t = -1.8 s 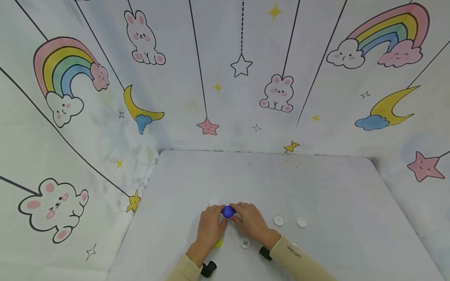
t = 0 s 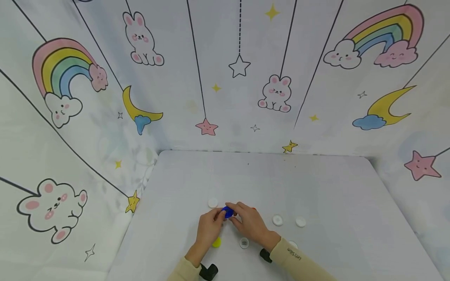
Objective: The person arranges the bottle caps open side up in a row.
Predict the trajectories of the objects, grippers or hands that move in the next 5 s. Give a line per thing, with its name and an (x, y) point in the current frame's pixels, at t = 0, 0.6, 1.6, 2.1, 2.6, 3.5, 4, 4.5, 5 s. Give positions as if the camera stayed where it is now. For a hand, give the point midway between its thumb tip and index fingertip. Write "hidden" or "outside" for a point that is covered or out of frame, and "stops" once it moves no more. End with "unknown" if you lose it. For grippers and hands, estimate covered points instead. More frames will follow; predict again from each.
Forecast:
left hand: (227, 212) (226, 212) (227, 218) (227, 220) (227, 221) (226, 222) (223, 221) (215, 213) (209, 208)

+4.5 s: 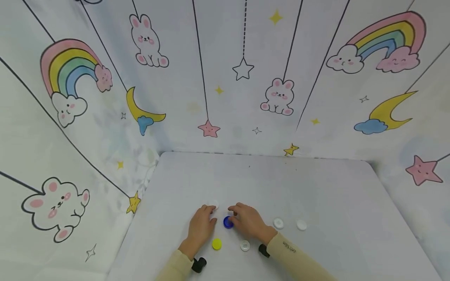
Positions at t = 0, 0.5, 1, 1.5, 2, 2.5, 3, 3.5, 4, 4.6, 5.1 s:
left hand: (217, 215) (211, 210) (211, 208) (212, 208) (212, 208) (212, 207) (213, 207) (213, 205) (213, 204) stops
right hand: (230, 216) (226, 207) (223, 206) (220, 205) (218, 206) (217, 206) stops

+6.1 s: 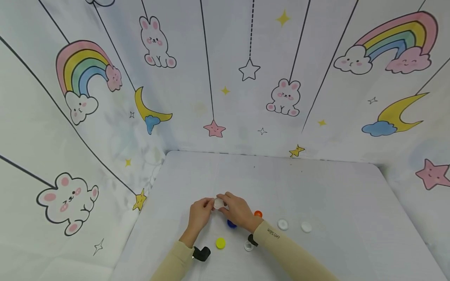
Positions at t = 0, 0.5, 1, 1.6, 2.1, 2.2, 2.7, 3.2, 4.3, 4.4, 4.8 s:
left hand: (215, 202) (216, 207) (217, 208) (216, 210) (217, 210) (217, 210) (216, 209) (218, 213) (223, 235) (223, 236) (223, 241)
right hand: (219, 204) (219, 206) (220, 207) (220, 208) (220, 208) (220, 208) (221, 207) (221, 212) (223, 232) (224, 232) (225, 237)

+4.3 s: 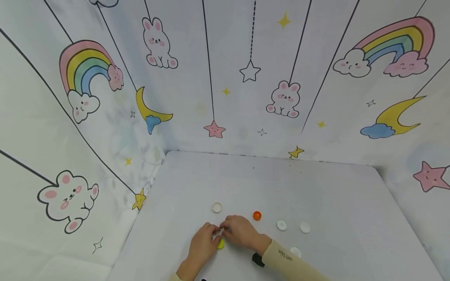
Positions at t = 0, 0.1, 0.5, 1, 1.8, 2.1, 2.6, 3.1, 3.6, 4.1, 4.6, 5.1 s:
yellow bottle cap: (221, 244) (221, 244) (221, 244) (220, 242) (219, 241) (218, 238) (217, 235) (217, 233) (217, 232) (216, 232) (215, 233) (215, 236)
left hand: (222, 235) (222, 236) (222, 241) (221, 245) (220, 245) (219, 242) (218, 238) (217, 234) (216, 232) (214, 230) (215, 235) (214, 240)
right hand: (222, 232) (223, 233) (224, 238) (224, 241) (222, 243) (221, 240) (219, 236) (219, 235) (217, 234) (216, 233) (217, 233) (216, 238)

